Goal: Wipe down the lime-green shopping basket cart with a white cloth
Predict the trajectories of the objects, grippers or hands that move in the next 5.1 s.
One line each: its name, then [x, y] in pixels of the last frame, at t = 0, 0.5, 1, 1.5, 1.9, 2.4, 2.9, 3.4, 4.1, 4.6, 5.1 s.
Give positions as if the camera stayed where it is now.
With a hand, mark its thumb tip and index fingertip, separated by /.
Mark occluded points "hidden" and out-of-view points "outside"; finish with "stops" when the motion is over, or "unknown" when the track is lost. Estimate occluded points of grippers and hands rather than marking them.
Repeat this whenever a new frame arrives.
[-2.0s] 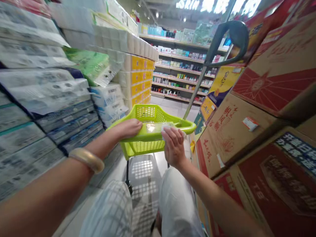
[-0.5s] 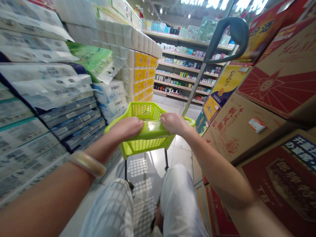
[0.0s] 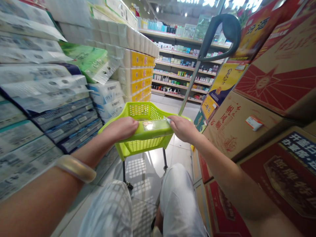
lime-green shopping basket cart: [145, 130] [145, 130] [144, 129] [139, 130] [137, 131] [138, 134] [137, 132] [138, 129] [134, 128] [132, 126] [130, 124]
white cloth: [169, 121] [170, 122] [189, 127] [186, 128] [173, 125] [161, 120] [151, 116] [170, 122] [153, 128] [165, 130] [164, 110]
left hand: [136, 123]/[134, 131] [136, 123]/[132, 132] [133, 122]/[130, 130] [131, 122]/[129, 126] [135, 122]/[133, 127] [141, 122]/[137, 124] [137, 123]/[132, 123] [126, 118]/[124, 124] [112, 111]/[113, 107] unknown
right hand: [171, 121]/[167, 120] [173, 127]/[168, 121] [171, 127]/[166, 121] [169, 126]/[165, 118] [154, 125]/[151, 114] [138, 117]/[141, 121] [151, 116]/[151, 122] [172, 124]/[165, 121] [157, 135]/[149, 128] [167, 133]/[163, 130] [160, 106]/[164, 94]

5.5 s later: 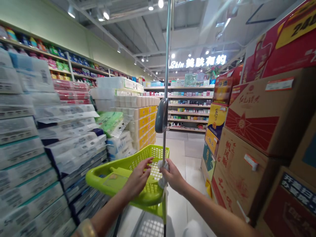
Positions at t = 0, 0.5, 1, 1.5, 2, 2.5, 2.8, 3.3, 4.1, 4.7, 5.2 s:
lime-green shopping basket cart: [141, 178] [140, 175] [123, 177] [122, 176] [128, 174] [125, 177] [124, 178] [123, 178] [125, 180] [126, 182] [128, 180]
white cloth: [162, 170] [160, 125] [128, 119] [131, 105] [154, 149] [147, 159] [143, 165] [140, 172] [138, 194] [139, 196] [140, 197]
left hand: [151, 168]/[154, 158] [142, 118]/[148, 105] [126, 112]/[142, 107] [129, 114]/[140, 105] [146, 122]/[144, 103] [121, 139]/[137, 125] [145, 161]/[144, 151] [137, 185]/[140, 166] [136, 198]/[138, 185] [137, 200]/[137, 197] [133, 192]/[135, 199]
right hand: [159, 166]/[160, 163] [168, 115]/[164, 105] [134, 127]/[119, 104] [140, 120]/[131, 98] [157, 127]/[151, 135] unknown

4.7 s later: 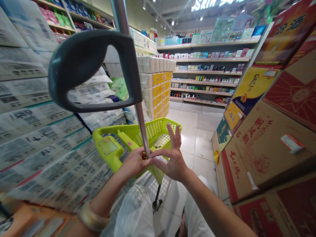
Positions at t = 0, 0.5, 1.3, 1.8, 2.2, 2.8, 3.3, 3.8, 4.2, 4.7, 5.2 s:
lime-green shopping basket cart: [143, 145] [145, 144] [160, 144] [165, 146] [163, 147] [165, 145] [166, 145] [166, 143] stops
white cloth: [155, 157] [157, 158] [151, 158] [154, 159] [175, 155] [174, 158] [172, 161] [164, 162] [154, 160] [160, 155] [180, 150]
left hand: [154, 160]/[154, 157] [151, 154]/[152, 158] [150, 156]/[151, 149] [147, 156]/[140, 163] [146, 155]/[138, 164] [144, 156]/[134, 166] [143, 156]/[133, 166] [144, 153]/[135, 162] [146, 153]/[136, 162] [145, 152]/[135, 161] [142, 146]/[134, 157]
right hand: [153, 158]/[150, 157] [159, 163]/[153, 147] [152, 167]/[147, 155] [158, 166]/[154, 153] [175, 161]/[170, 151] [172, 164]/[167, 161] [169, 166]/[165, 162] [162, 167]/[159, 162] [157, 165]/[152, 156] [163, 159]/[160, 150] [179, 153]/[176, 147]

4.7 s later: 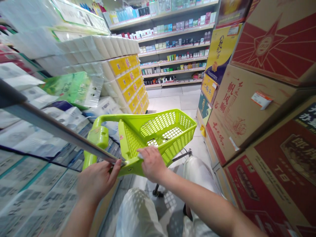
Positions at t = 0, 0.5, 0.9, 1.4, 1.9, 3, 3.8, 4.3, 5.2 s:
lime-green shopping basket cart: [146, 139] [144, 139] [146, 136] [148, 133] [146, 133] [135, 149] [125, 174] [138, 192] [148, 197]
white cloth: [141, 156] [163, 140] [135, 152] [148, 139] [145, 140] [154, 154] [169, 158] [168, 172] [176, 178]
left hand: [118, 161]/[110, 176] [113, 156]/[109, 171] [120, 151]/[115, 158] [122, 144]/[110, 148] [142, 146]/[138, 138] [117, 162]/[114, 169] [106, 187]/[105, 191] [117, 202]/[115, 203] [120, 208]/[119, 206]
right hand: [145, 159]/[139, 150] [163, 145]/[159, 140] [139, 154]/[133, 148] [151, 143]/[147, 137] [148, 143]/[145, 139] [158, 157]/[152, 153] [173, 163]/[167, 156] [175, 176]/[165, 169] [181, 184]/[172, 175]

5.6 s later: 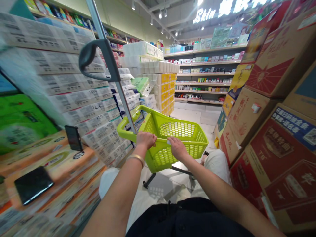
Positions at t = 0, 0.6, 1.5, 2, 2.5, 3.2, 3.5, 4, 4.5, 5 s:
white cloth: [169, 142] [163, 140] [171, 141] [169, 141] [195, 143] [195, 145] [181, 144] [199, 149] [177, 146] [188, 147]
left hand: [154, 136]/[151, 139] [153, 135]/[150, 138] [152, 135]/[149, 138] [153, 135]/[149, 138] [151, 133]/[148, 138] [170, 150]/[172, 139] [171, 153]/[174, 141] [169, 153]/[173, 142] stops
right hand: [174, 146]/[167, 139] [168, 145]/[162, 137] [176, 145]/[169, 138] [173, 145]/[169, 137] [198, 147]/[193, 139] [197, 149]/[193, 141] [184, 148]/[180, 140] [202, 153]/[197, 145] [182, 149]/[176, 142] [191, 151]/[187, 144]

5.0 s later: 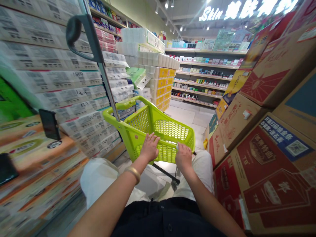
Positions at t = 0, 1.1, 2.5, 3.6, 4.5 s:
white cloth: [177, 147] [179, 154] [185, 147] [172, 157] [178, 151]
left hand: [156, 148]/[161, 138] [150, 145]/[152, 133] [159, 169]/[162, 155] [157, 170]/[161, 155] [156, 169]/[160, 158]
right hand: [179, 151]/[177, 143] [182, 159]/[176, 149] [187, 154]/[182, 146] [176, 161]/[170, 154] [180, 156]/[176, 147]

